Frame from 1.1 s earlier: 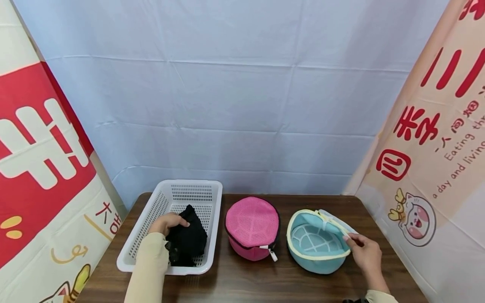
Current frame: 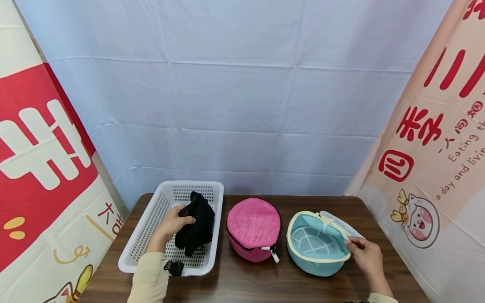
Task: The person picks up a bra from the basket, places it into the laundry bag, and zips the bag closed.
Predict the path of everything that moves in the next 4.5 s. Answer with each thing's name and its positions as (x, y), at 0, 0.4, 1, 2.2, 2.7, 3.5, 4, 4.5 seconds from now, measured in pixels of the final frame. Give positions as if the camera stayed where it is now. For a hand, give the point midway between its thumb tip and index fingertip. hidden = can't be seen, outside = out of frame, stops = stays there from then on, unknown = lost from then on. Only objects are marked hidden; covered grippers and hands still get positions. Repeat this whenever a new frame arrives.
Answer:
black bra: (196, 224) (200, 216) (206, 203) (226, 186) (241, 180) (270, 189) (284, 193) (292, 199)
left hand: (199, 217) (202, 209) (205, 200) (222, 189) (231, 189) (258, 195) (274, 196) (284, 199)

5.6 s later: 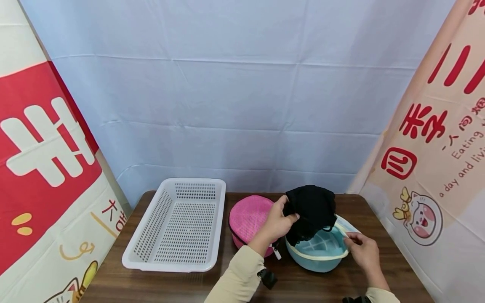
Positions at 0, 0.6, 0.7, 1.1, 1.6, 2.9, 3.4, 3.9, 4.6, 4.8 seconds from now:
black bra: (311, 210) (317, 221) (318, 222) (320, 226) (323, 230) (322, 240) (322, 242) (322, 245) (322, 254) (325, 257)
left hand: (304, 207) (310, 215) (310, 217) (309, 222) (314, 227) (318, 232) (318, 235) (315, 240) (314, 242) (320, 246)
right hand: (351, 237) (352, 238) (352, 238) (351, 238) (350, 237) (349, 232) (348, 231) stops

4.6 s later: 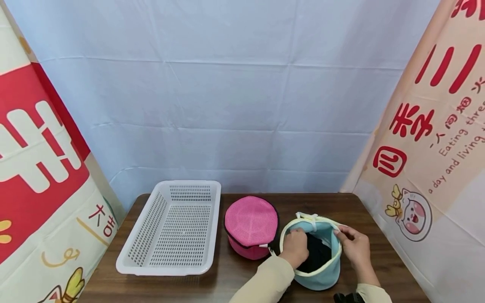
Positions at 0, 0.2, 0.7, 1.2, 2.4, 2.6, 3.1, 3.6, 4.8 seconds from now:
left hand: (309, 241) (315, 245) (320, 258) (321, 261) (300, 236) stops
right hand: (341, 228) (340, 228) (340, 228) (342, 228) (348, 231) (348, 231) (348, 233) (359, 226) (350, 227)

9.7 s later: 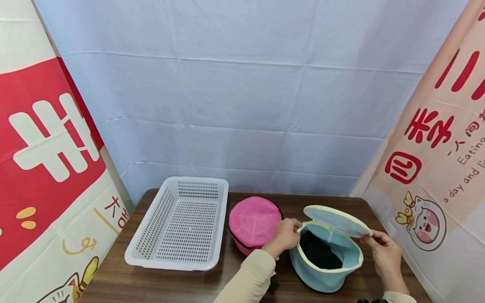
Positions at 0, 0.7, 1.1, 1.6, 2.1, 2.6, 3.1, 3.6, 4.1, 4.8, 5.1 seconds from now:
right hand: (369, 232) (370, 233) (371, 237) (372, 236) (362, 243) (363, 238) (354, 229) (355, 234) (358, 233) (357, 227) (354, 225)

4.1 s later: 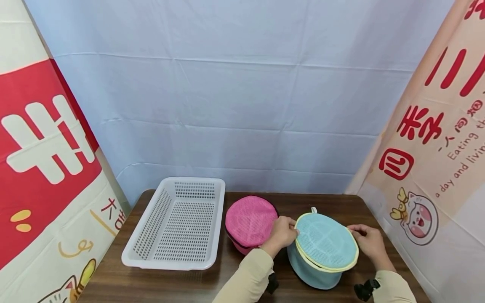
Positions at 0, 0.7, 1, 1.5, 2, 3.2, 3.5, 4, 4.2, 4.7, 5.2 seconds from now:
left hand: (303, 228) (301, 224) (302, 218) (303, 220) (306, 218) (306, 223) (308, 219) (310, 219) (308, 220) (302, 215) (296, 213)
right hand: (353, 229) (353, 224) (349, 222) (349, 221) (347, 220) (343, 220) (342, 219) (340, 219) (338, 219) (342, 222) (348, 223)

